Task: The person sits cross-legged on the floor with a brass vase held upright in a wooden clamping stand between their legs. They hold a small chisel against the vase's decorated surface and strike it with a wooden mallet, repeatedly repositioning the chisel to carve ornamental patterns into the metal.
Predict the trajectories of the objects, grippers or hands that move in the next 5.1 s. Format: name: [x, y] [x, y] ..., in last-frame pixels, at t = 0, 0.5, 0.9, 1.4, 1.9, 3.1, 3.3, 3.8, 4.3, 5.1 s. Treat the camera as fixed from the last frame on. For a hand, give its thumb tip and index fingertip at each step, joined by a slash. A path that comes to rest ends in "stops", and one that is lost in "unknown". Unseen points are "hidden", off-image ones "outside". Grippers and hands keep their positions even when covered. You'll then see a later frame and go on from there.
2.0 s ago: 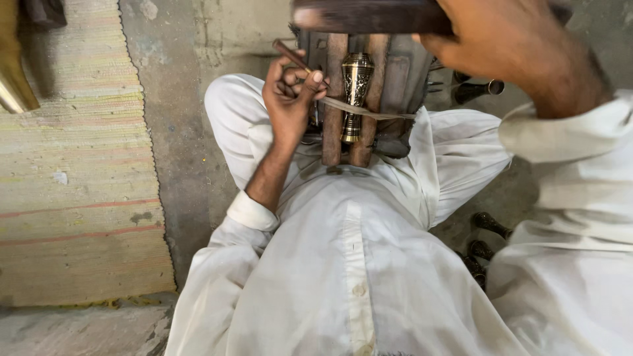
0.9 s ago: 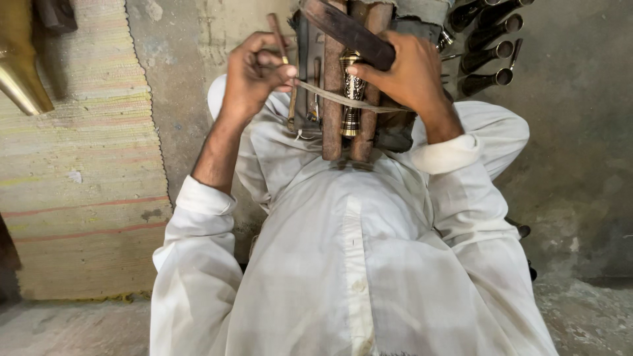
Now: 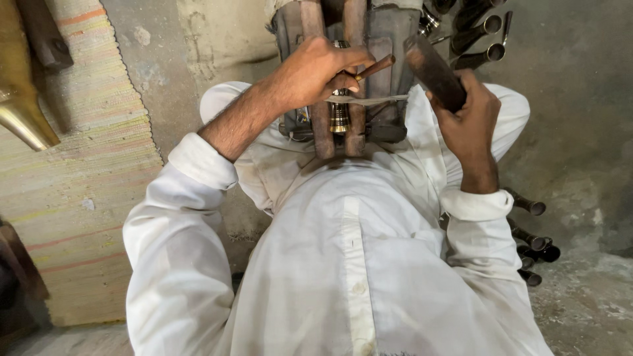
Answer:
dark wooden mallet: [440, 79] [462, 62] [469, 49] [455, 65] [480, 56] [451, 75] [400, 42] [361, 31] [422, 66] [446, 36]
small chisel: [366, 72] [366, 70] [368, 71] [372, 69] [373, 72] [332, 49] [297, 79] [293, 112] [314, 77] [355, 69]
left hand: [362, 87]/[371, 62] [361, 85]/[367, 63] [364, 86]/[370, 59] [364, 86]/[371, 60] [366, 86]/[376, 61] [332, 72]/[327, 53] [302, 95]/[297, 78] [297, 130]/[291, 109] [320, 91]/[315, 68] [355, 87]/[352, 62]
right hand: [426, 93]/[446, 83] [462, 81]/[467, 60] [463, 77]/[471, 57] [458, 74]/[473, 58] [466, 76]/[485, 55] [431, 99]/[443, 81] [373, 74]/[390, 54] [340, 64]/[341, 45] [411, 68]/[406, 48] [453, 49]/[454, 39]

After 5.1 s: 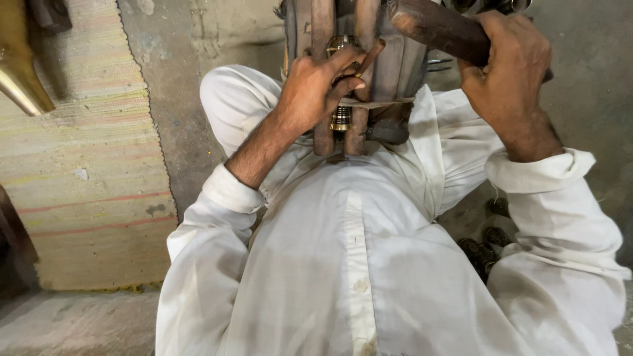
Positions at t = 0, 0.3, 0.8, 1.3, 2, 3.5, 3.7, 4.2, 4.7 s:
dark wooden mallet: [463, 38] [464, 33] [504, 17] [498, 25] [476, 26] [461, 55] [530, 22] [479, 20] [487, 23]
right hand: [469, 52]/[471, 42] [474, 55]/[480, 34] [474, 39]/[492, 1] [481, 47]/[490, 26] [493, 53]/[490, 33] [456, 72]/[468, 56] [480, 40]/[499, 21] [497, 50]/[496, 27] [512, 49]/[510, 25]

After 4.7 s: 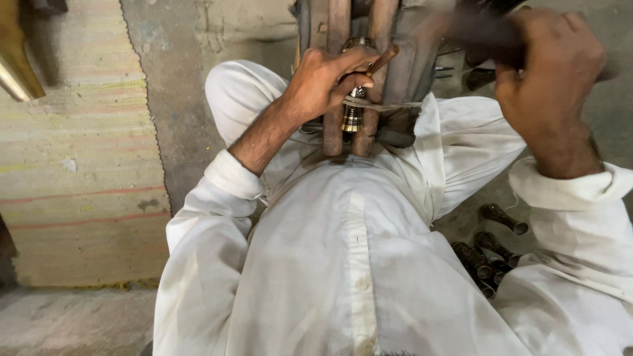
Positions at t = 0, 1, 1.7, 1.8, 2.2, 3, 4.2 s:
dark wooden mallet: [494, 38] [423, 69] [460, 42] [501, 25] [501, 9] [522, 10] [509, 24]
small chisel: [377, 65] [328, 34] [379, 32] [378, 32] [381, 31] [387, 30] [391, 31]
left hand: [373, 83]/[376, 54] [338, 54]/[327, 27] [379, 49]/[376, 16] [380, 49]/[374, 17] [381, 49]/[375, 21] [382, 50]/[380, 19] [380, 51]/[384, 18]
right hand: [516, 63]/[516, 41] [402, 99]/[407, 84] [442, 65]/[466, 54] [468, 40]/[487, 24] [507, 31]/[512, 8] [515, 25]/outside [518, 40]/[515, 22]

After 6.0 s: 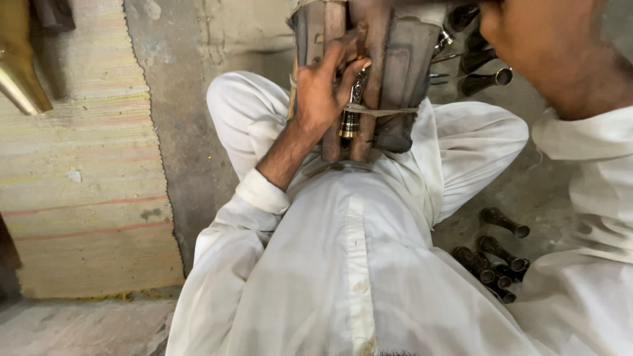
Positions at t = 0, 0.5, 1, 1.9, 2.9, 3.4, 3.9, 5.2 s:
dark wooden mallet: hidden hidden outside [404, 104] stops
small chisel: [360, 44] [364, 46] [367, 44] [285, 294] [280, 309] [321, 275] [329, 267] [304, 54]
left hand: [364, 61]/[352, 37] [364, 61]/[356, 35] [365, 65]/[359, 34] [299, 349]/[290, 317] [323, 347]/[318, 327] [364, 312]/[361, 299] [388, 289]/[388, 286] [318, 64]/[306, 41]

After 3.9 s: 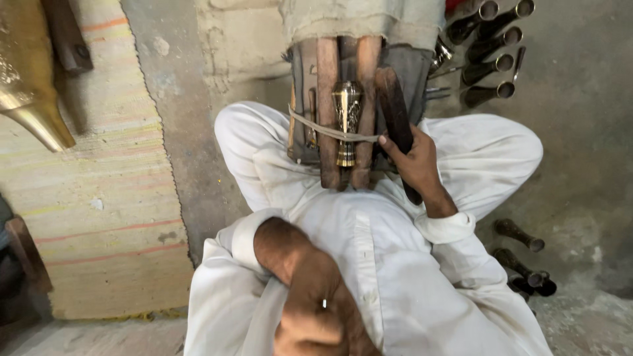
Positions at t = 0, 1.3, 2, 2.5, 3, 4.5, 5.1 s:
dark wooden mallet: [398, 127] [402, 126] [425, 111] [419, 69] [429, 31] [457, 29] [450, 52]
small chisel: [325, 303] [301, 89] [328, 85] [343, 84] [346, 85] [353, 84] [329, 81]
left hand: [381, 325]/[382, 320] [314, 98]/[301, 77] [341, 99]/[329, 79] [350, 100]/[339, 80] [351, 100]/[338, 81] [355, 101]/[345, 76] [341, 96]/[328, 73]
right hand: [381, 139]/[388, 139] [386, 136]/[390, 136] [413, 133]/[403, 119] [419, 89]/[427, 72] [445, 37]/[453, 20] [475, 39]/[484, 24] [450, 74]/[460, 56]

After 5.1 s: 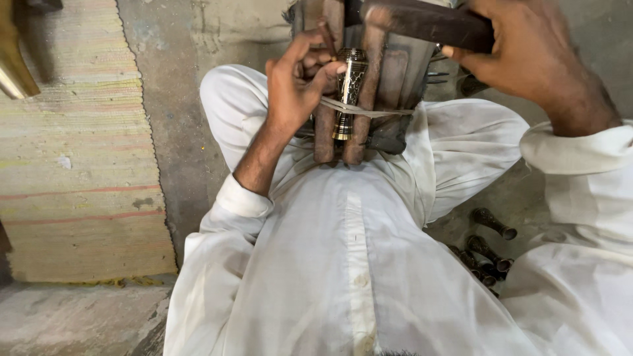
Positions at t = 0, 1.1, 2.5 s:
dark wooden mallet: [460, 28] [468, 42] [501, 32]
small chisel: [329, 45] [365, 62] [368, 65]
left hand: [340, 64]/[329, 37] [364, 82]/[363, 51] [365, 83]/[364, 53]
right hand: [456, 52]/[469, 33] [471, 52]/[473, 31] [479, 51]/[486, 31]

